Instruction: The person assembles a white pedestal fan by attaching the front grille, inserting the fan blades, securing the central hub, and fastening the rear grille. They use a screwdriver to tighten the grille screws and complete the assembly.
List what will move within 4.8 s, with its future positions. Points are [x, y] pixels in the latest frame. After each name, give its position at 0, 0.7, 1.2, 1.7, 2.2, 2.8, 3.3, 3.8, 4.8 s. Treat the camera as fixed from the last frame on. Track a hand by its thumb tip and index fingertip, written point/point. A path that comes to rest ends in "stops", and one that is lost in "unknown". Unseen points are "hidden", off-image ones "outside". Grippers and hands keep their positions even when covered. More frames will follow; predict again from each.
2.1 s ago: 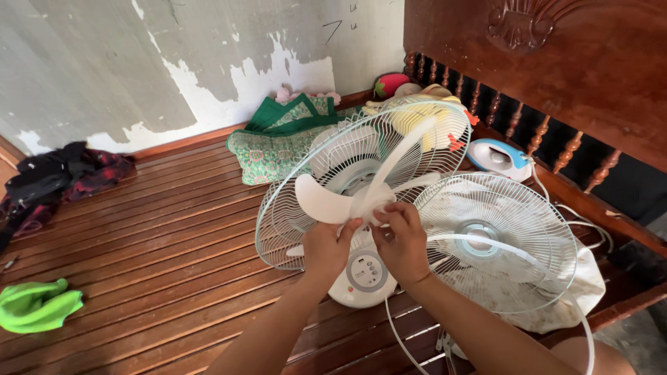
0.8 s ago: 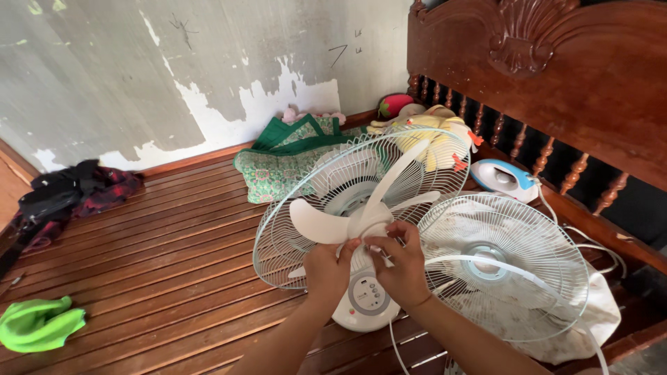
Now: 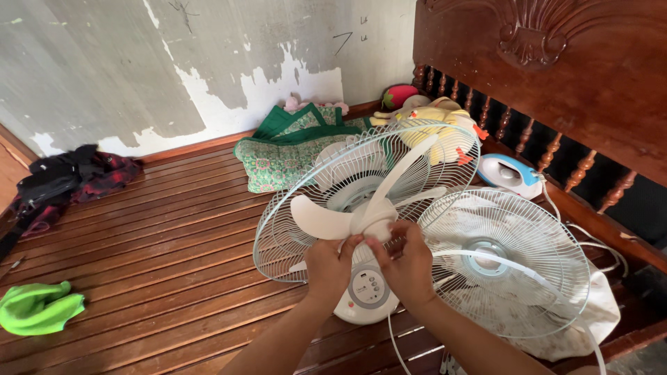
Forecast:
left hand: [361, 236]/[357, 237] [361, 233]/[355, 237] [360, 233]/[354, 232] [361, 233]/[356, 234] [362, 236]/[356, 234] [360, 234]/[358, 231] [363, 236]/[356, 231] [357, 230]/[357, 223] [357, 229]/[357, 221]
right hand: [368, 242]/[392, 226] [370, 242]/[386, 225] [371, 246]/[403, 230] [395, 217]/[373, 252] [388, 210]/[374, 247] [389, 212]/[363, 243] [369, 235]/[391, 245] [373, 225]/[378, 245] [375, 223]/[378, 243]

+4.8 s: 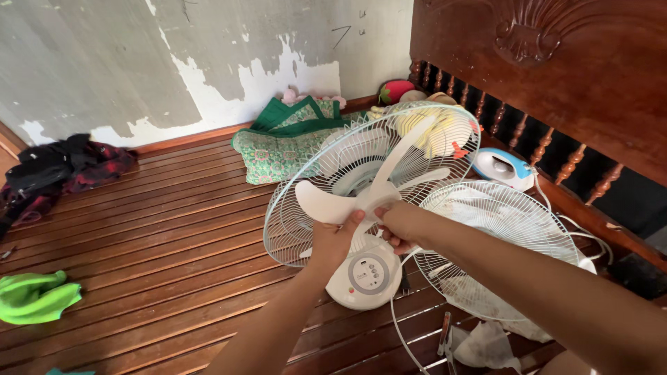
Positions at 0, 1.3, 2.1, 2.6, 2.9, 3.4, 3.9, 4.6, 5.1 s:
white electric fan: [367, 193] [368, 192] [373, 191] [372, 189] [374, 189] [370, 192] [368, 208] [365, 202] [365, 202]
white plastic grille ring: [401, 339] [401, 339] [401, 339] [401, 339] [401, 339] [401, 339] [401, 339] outside [536, 255]
left hand: [361, 213]/[361, 206] [365, 213]/[364, 205] [368, 213]/[365, 204] [370, 214]/[367, 206] [371, 214]/[369, 207] [371, 215]/[366, 209] [365, 231]/[349, 223] [411, 322]/[418, 329] [405, 337]/[423, 341]
right hand: [377, 210]/[380, 229] [379, 210]/[387, 232] [387, 202]/[376, 230] [385, 208]/[391, 236] [386, 223]/[387, 238] [385, 228]/[385, 246] [402, 217]/[408, 213] [467, 245]/[456, 227] [512, 249]/[525, 236]

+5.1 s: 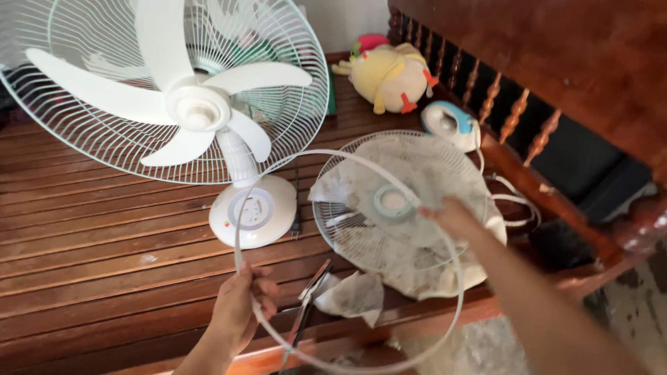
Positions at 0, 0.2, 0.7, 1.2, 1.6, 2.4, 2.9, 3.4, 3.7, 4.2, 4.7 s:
white plastic grille ring: [415, 201] [433, 179] [305, 65] outside outside outside outside outside outside outside outside
left hand: [243, 265]/[269, 275] [265, 283]/[279, 299] [185, 268]/[179, 244] outside outside [2, 65]/outside [7, 65]/outside [20, 98]/[2, 93] [61, 125]/[35, 119] [110, 170]/[106, 164] [134, 174]/[124, 171]
right hand: [422, 208]/[446, 199] [445, 193]/[440, 189] [374, 91]/[360, 74] outside outside outside outside outside [267, 21]/outside [309, 56]/[305, 33] [316, 67]/[317, 43]

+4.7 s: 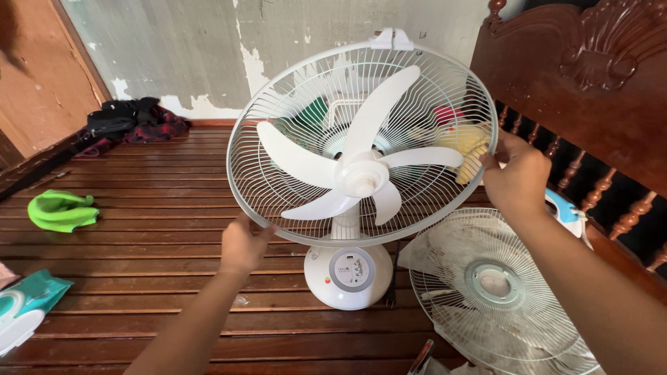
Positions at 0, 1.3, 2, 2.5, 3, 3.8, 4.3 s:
white plastic grille ring: [392, 41] [401, 36] [409, 34] [410, 36] [408, 59] [405, 29] [401, 39]
left hand: [273, 227]/[262, 222] [345, 242]/[343, 235] [375, 237]/[371, 231] [396, 235]/[388, 229] [403, 232]/[405, 229] [382, 234]/[385, 231] [382, 234]/[381, 233]
right hand: [486, 154]/[492, 133] [479, 175]/[484, 155] [473, 185]/[479, 155] [476, 184]/[481, 157] [473, 185]/[480, 156] [474, 139]/[511, 95] [396, 47]/[388, 14]

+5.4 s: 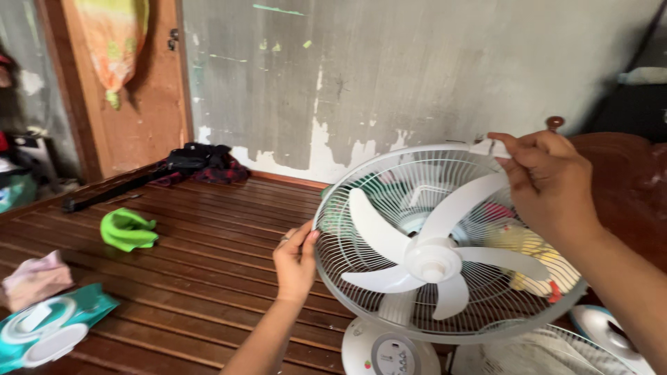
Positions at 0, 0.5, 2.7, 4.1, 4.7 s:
white plastic grille ring: [490, 149] [488, 150] hidden [458, 145] [456, 147]
metal screwdriver tool with red handle: hidden hidden outside [516, 158] [517, 163]
left hand: [315, 233]/[315, 221] [321, 240]/[315, 240] unknown
right hand: [504, 160]/[497, 143] [508, 160]/[504, 145] outside [566, 170]/[556, 157] [555, 188]/[573, 146]

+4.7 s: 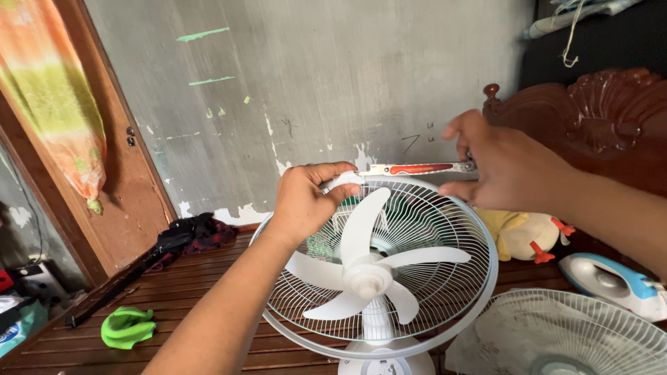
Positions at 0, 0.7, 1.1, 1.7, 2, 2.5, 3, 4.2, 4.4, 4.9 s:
metal screwdriver tool with red handle: [419, 169] [431, 176] [431, 169] [421, 167] [425, 162] [433, 166] [433, 166] [434, 157] [432, 153] [426, 160]
left hand: [358, 190]/[352, 168] [363, 191]/[357, 170] [365, 190]/[359, 170] [363, 188]/[361, 170] [365, 188]/[360, 170] [371, 187]/[367, 169] stops
right hand: [444, 188]/[446, 147] [460, 203]/[470, 183] [463, 189]/[448, 163] [440, 184]/[443, 159] [446, 178]/[454, 160] [455, 188]/[467, 178] [454, 179]/[453, 168] [455, 177]/[455, 147] [454, 167]/[462, 152] [453, 169]/[456, 168]

